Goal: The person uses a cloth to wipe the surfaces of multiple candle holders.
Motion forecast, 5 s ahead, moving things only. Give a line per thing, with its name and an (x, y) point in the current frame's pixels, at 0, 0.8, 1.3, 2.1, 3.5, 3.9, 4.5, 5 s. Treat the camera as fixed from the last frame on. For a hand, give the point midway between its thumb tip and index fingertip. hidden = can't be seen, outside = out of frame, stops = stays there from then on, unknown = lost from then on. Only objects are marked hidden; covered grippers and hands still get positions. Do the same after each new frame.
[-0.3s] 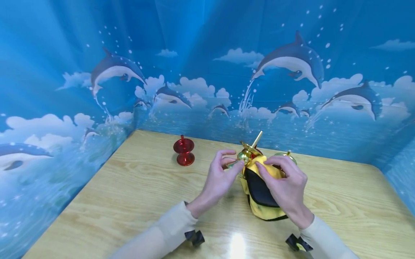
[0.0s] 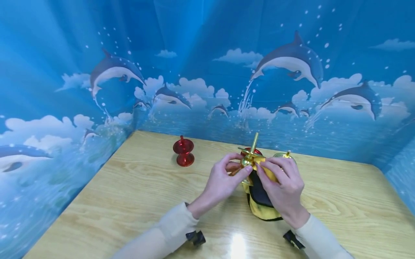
gold candle holder: (248, 160) (248, 161) (236, 155) (247, 161) (241, 165) (255, 186) (246, 180) (246, 180)
yellow and dark gray cloth: (262, 192) (262, 191) (264, 191) (263, 193) (304, 183) (298, 182) (275, 193) (270, 191)
left hand: (249, 162) (250, 162) (242, 157) (242, 156) (229, 158) (246, 174) (251, 179) (252, 179)
right hand: (259, 164) (262, 164) (267, 168) (263, 168) (333, 148) (311, 151) (263, 177) (255, 188)

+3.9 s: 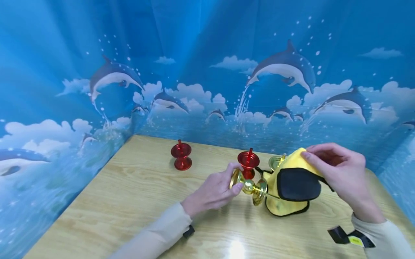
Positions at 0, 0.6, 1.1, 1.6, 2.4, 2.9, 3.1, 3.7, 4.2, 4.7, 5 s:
gold candle holder: (252, 189) (242, 183) (243, 183) (237, 175) (238, 183) (235, 175) (234, 174) (233, 179) (233, 172) (245, 191) (241, 192)
yellow and dark gray cloth: (293, 183) (271, 195) (266, 193) (256, 184) (257, 188) (252, 183) (251, 183) (252, 186) (250, 181) (269, 175) (261, 192)
left hand: (242, 176) (247, 181) (248, 181) (242, 171) (244, 181) (239, 172) (238, 172) (240, 178) (237, 169) (237, 179) (240, 180)
right hand: (305, 154) (259, 179) (251, 190) (249, 187) (250, 190) (246, 189) (245, 188) (246, 190) (247, 185) (267, 167) (253, 180)

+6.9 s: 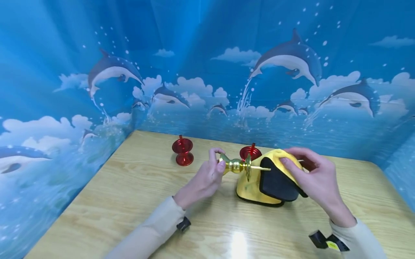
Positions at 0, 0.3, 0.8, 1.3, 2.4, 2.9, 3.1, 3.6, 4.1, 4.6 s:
gold candle holder: (239, 166) (236, 158) (234, 150) (249, 155) (239, 153) (245, 168) (244, 167) (250, 178) (245, 184) (236, 175)
yellow and dark gray cloth: (271, 180) (271, 178) (258, 185) (247, 186) (260, 191) (273, 189) (274, 189) (275, 193) (271, 193) (285, 188)
left hand: (225, 158) (218, 152) (217, 148) (233, 155) (225, 150) (230, 161) (230, 163) (239, 178) (246, 188) (235, 177)
right hand: (281, 158) (286, 158) (261, 173) (242, 175) (270, 175) (292, 167) (294, 168) (282, 172) (274, 173) (312, 164)

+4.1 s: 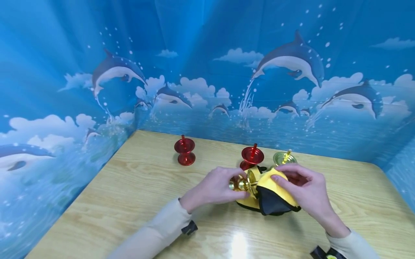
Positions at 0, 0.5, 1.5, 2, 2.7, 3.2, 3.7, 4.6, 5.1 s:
gold candle holder: (246, 184) (237, 175) (227, 156) stops
red candle holder: (185, 150) (185, 150) (185, 150) (185, 150) (185, 150) (185, 151) (188, 151) (237, 182) (242, 190)
yellow and dark gray cloth: (272, 193) (286, 188) (331, 191) (352, 193) (323, 195) (321, 196) (324, 197) (296, 204) (277, 203)
left hand: (248, 188) (237, 177) (226, 155) (226, 154) (196, 167) (184, 152) (188, 149) (240, 180) (245, 191)
right hand: (276, 173) (314, 164) unknown

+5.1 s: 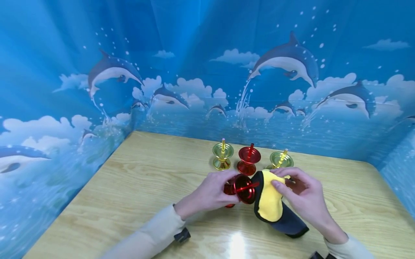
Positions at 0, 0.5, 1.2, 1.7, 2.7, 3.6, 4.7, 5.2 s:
red candle holder: (239, 189) (240, 187) (238, 187) (238, 189) (237, 189) (230, 174) (244, 204) (243, 200)
yellow and dark gray cloth: (274, 202) (269, 205) (271, 199) (267, 207) (267, 208) (272, 205) (274, 213) (273, 213)
left hand: (242, 190) (246, 188) (241, 190) (244, 190) (240, 190) (234, 176) (245, 209) (243, 205)
right hand: (276, 182) (265, 183) (274, 183) (254, 192) (251, 195) (265, 184) (252, 195) (254, 193)

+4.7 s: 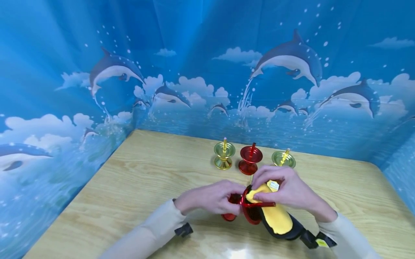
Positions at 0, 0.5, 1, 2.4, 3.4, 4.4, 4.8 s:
red candle holder: (245, 204) (245, 199) (237, 180) (234, 183) (234, 174) (242, 168) (246, 166)
yellow and dark gray cloth: (276, 214) (275, 213) (275, 206) (265, 210) (268, 196) (261, 198) (261, 197)
left hand: (247, 208) (244, 205) (237, 189) (237, 189) (238, 168) (242, 164) (240, 165)
right hand: (254, 195) (256, 193) (268, 190) (251, 190) (273, 164) (260, 169) (264, 166)

